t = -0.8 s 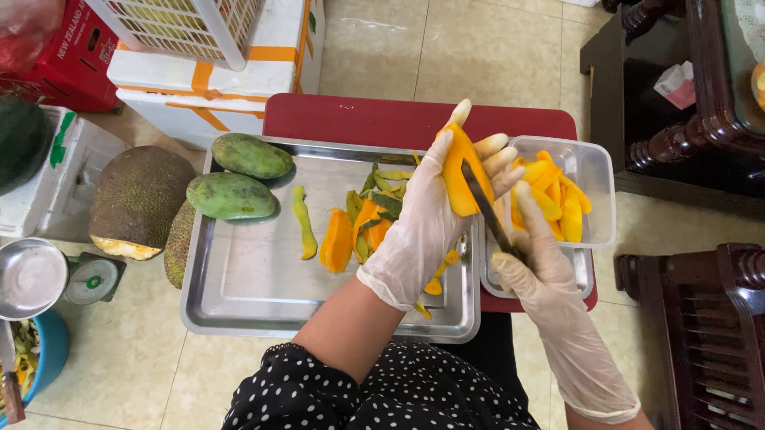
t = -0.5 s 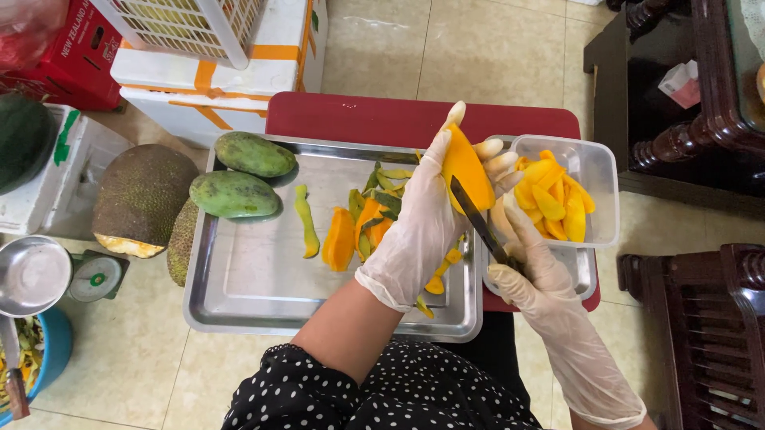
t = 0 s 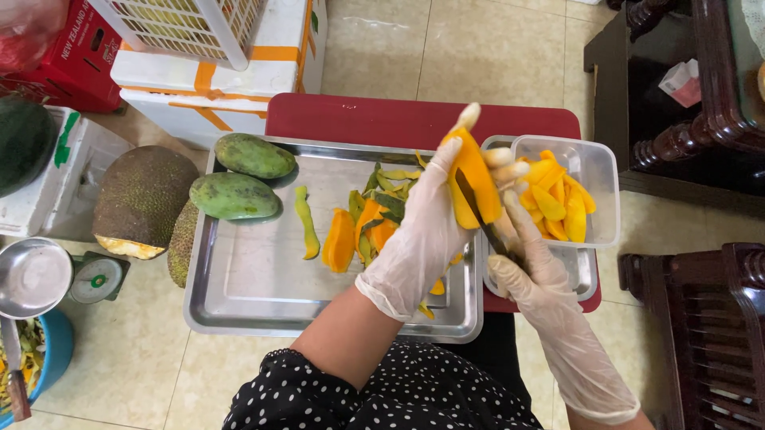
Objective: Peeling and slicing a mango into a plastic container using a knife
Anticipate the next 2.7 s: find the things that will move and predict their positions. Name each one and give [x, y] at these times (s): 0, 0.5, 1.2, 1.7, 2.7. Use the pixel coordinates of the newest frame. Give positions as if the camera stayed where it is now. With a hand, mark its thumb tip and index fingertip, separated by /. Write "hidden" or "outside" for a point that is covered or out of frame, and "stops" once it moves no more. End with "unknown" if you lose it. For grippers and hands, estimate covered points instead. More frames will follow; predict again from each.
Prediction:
peeled yellow mango: [472, 179] [507, 174] [490, 203] [501, 198] [512, 227]
black knife: [488, 227] [501, 230] [487, 197] [494, 185] [504, 216]
left hand: [456, 139]/[474, 108] [475, 113]/[541, 71] [477, 143]/[510, 118] [481, 199]/[506, 156] [516, 235]/[527, 241]
right hand: [494, 263]/[514, 202] [511, 269]/[547, 194] [495, 238]/[515, 178] [508, 236]/[532, 165] [535, 257]/[545, 164]

